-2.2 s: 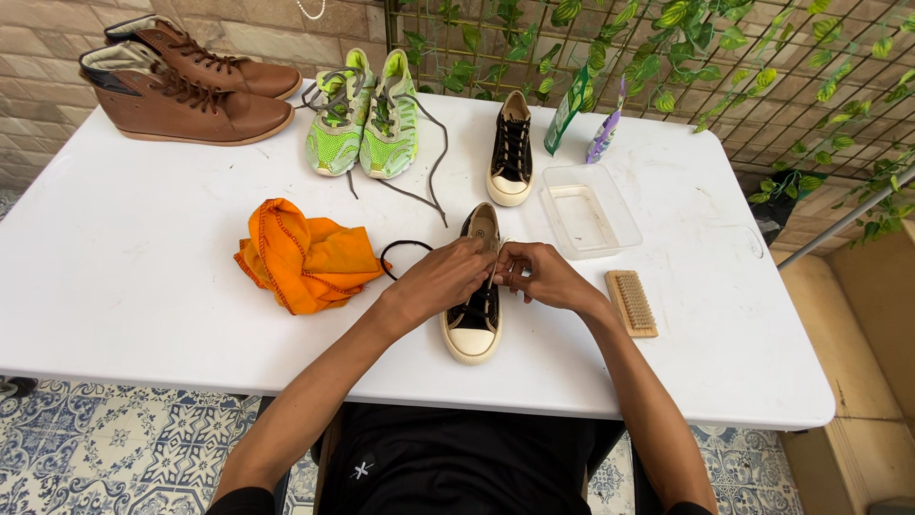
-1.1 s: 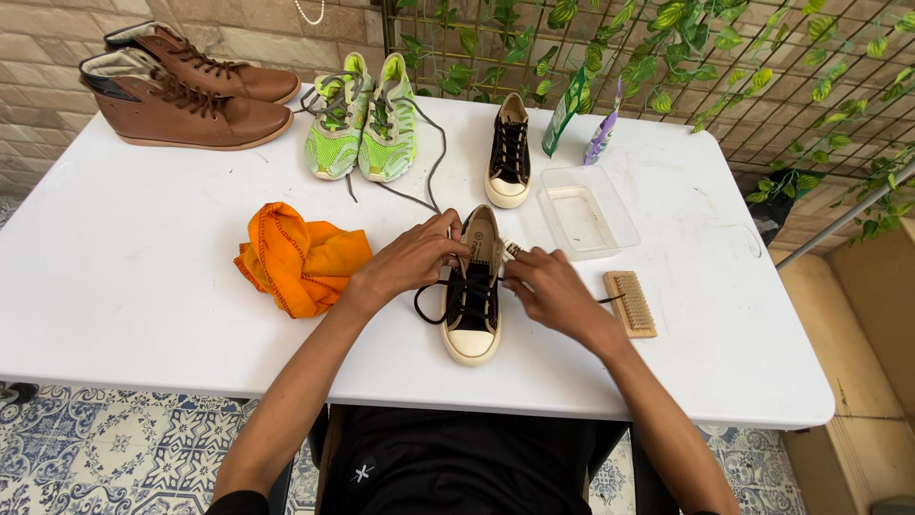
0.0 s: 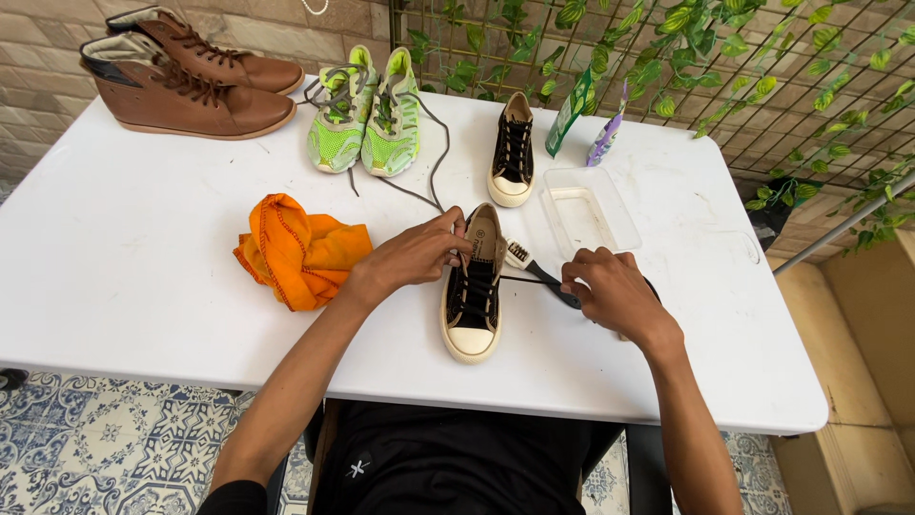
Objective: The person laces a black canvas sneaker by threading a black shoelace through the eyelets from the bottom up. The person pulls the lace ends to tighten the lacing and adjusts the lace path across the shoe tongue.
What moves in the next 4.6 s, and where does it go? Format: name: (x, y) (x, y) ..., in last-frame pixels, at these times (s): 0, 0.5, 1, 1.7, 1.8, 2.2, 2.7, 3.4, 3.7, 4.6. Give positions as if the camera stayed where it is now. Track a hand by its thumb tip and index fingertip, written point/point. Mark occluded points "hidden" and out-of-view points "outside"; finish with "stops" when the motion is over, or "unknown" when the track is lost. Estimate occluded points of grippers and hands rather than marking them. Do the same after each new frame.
black shoelace: (503, 278) (481, 291) (478, 295) (482, 296) (481, 295) (475, 296) (470, 294) (474, 286) (473, 285) (480, 280)
left hand: (456, 261)/(464, 270) (456, 287)/(472, 288) (472, 303)/(468, 291) (461, 310)/(463, 306) (460, 307)/(459, 304) (451, 304)/(451, 301) (443, 286)/(454, 295) (463, 270)/(459, 273) (463, 266)/(458, 274) (454, 253)/(454, 259)
right hand: (575, 288)/(568, 291) (499, 298)/(489, 292) (493, 296)/(492, 292) (493, 317)/(496, 316) (497, 318)/(497, 315) (498, 307)/(494, 312) (483, 302)/(482, 303) (489, 288)/(485, 284) (483, 299)/(479, 295) (508, 279)/(506, 275)

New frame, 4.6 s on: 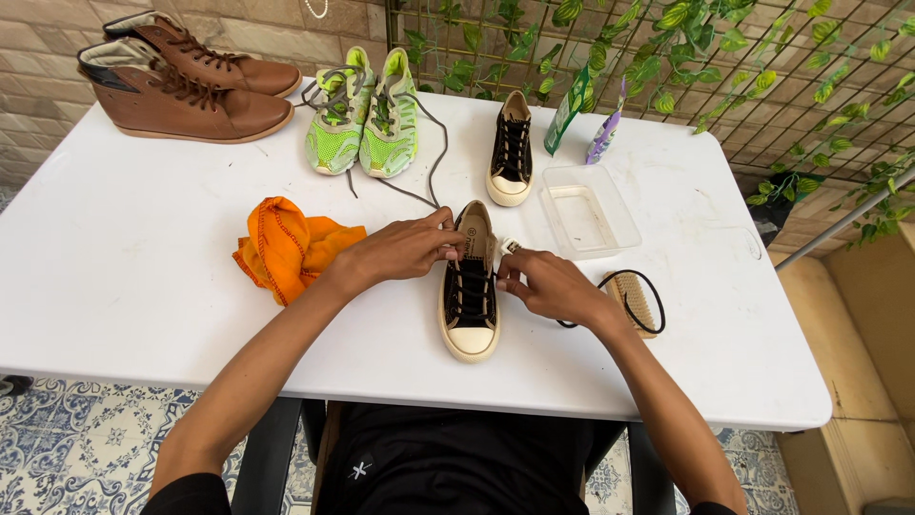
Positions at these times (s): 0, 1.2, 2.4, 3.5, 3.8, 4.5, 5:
black shoelace: (479, 280) (531, 232) (474, 266) (457, 273) (458, 272) (468, 267) (475, 258)
left hand: (453, 254)/(453, 260) (527, 240)/(534, 219) (488, 227)/(496, 226) (448, 264)/(449, 267) (455, 254)/(453, 258) (460, 251)/(463, 252) (468, 259)/(469, 259)
right hand: (507, 278)/(505, 274) (561, 244)/(559, 223) (497, 247)/(492, 234) (467, 265)/(467, 266) (468, 263)/(471, 265) (479, 256)/(481, 248) (487, 257)/(486, 251)

